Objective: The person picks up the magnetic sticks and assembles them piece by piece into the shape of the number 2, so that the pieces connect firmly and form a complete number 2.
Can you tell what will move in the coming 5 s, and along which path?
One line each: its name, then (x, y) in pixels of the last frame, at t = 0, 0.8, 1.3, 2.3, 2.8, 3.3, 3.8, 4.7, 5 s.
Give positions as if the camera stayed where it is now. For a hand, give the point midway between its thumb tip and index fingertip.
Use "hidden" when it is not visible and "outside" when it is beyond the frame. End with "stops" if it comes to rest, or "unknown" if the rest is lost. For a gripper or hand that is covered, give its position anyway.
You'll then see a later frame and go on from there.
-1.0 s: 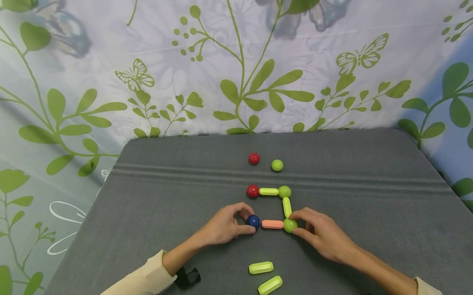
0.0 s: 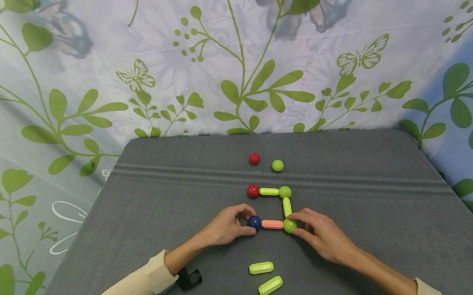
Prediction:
lime green magnetic stick: (261, 268) (261, 268) (261, 268) (249, 251) (249, 238) (257, 241) (254, 240) stops
left hand: (259, 226) (262, 261) (267, 268) (255, 250) (253, 235) (262, 237) stops

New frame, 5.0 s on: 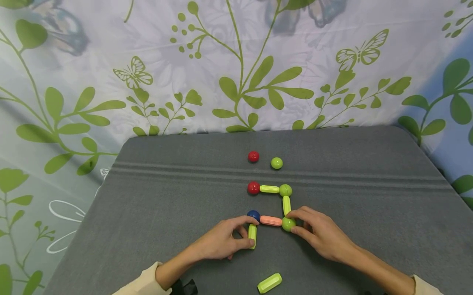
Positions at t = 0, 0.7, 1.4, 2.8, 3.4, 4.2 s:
red magnetic ball: (253, 157) (253, 157) (253, 157) (252, 155) (248, 168) (251, 243)
left hand: (261, 236) (250, 193) (251, 147) (257, 154) (253, 167) (258, 246)

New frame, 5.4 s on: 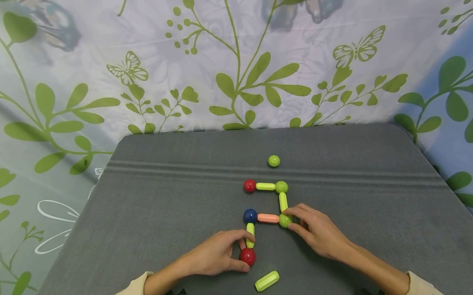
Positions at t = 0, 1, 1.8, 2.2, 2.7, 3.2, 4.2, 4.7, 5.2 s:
lime green magnetic stick: (267, 281) (267, 281) (267, 281) (267, 281) (267, 281) (267, 280) (270, 252) (269, 257) (269, 257)
right hand: (289, 222) (288, 221) (288, 223) (282, 243) (273, 272) (272, 278) (277, 251) (275, 257) (275, 260)

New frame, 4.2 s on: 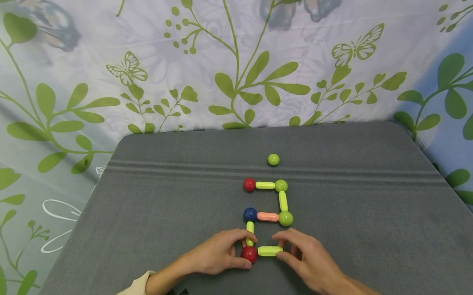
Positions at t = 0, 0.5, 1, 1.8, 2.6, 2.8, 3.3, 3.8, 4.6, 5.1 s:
green magnetic ball: (273, 160) (273, 160) (273, 160) (273, 160) (273, 160) (272, 159) (273, 159) (276, 160) (285, 210) (294, 239)
right hand: (276, 249) (275, 255) (275, 258) (283, 195) (278, 157) (277, 158) (278, 158) (279, 160) (287, 213) (296, 244)

